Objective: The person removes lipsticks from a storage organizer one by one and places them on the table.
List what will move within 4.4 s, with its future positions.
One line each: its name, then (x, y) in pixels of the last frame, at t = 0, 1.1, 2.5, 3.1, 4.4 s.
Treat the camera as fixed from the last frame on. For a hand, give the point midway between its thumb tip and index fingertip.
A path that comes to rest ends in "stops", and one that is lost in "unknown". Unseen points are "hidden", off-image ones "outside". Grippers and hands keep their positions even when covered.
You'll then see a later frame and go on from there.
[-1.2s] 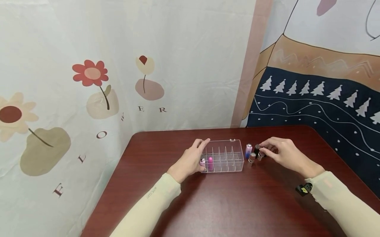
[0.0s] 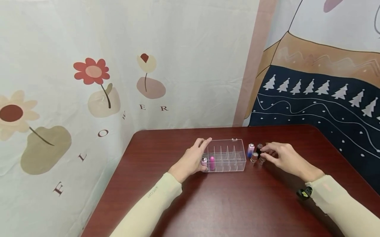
right hand: (257, 155) (215, 155) (205, 164) (205, 163) (207, 153)

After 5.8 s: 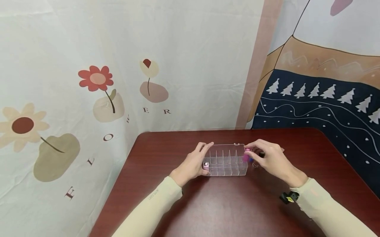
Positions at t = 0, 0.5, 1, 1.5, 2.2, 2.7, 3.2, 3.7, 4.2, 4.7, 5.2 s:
bright pink lipstick: (246, 155) (260, 151) (274, 149) (276, 156) (273, 162) stops
right hand: (242, 152) (256, 148) (271, 145) (272, 152) (269, 159) (270, 157) (262, 154) (238, 156) (213, 161) (203, 164) (200, 166)

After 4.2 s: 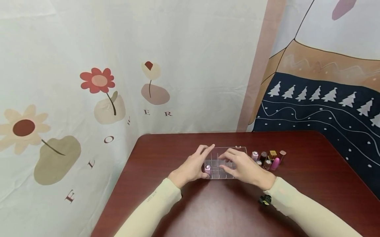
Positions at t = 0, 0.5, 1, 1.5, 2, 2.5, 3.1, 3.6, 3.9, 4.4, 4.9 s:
pink and blue gradient lipstick: (208, 170) (208, 170) (208, 170) (207, 170) (207, 169) (209, 167) (214, 163) (222, 160) (229, 158) (238, 155) (248, 153)
right hand: (215, 163) (204, 167) (202, 168) (201, 169) (202, 168) (203, 164) (207, 161) (217, 158) (224, 156) (233, 153) (246, 150)

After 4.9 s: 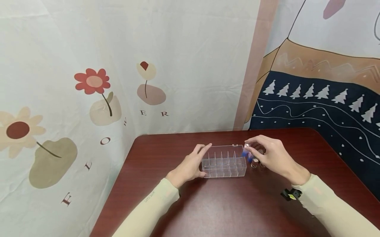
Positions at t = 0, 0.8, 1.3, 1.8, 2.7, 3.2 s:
pink and blue gradient lipstick: (245, 151) (271, 146) (281, 147) (284, 151) (281, 159) (281, 159)
right hand: (243, 148) (268, 142) (279, 143) (281, 147) (278, 156) (278, 157)

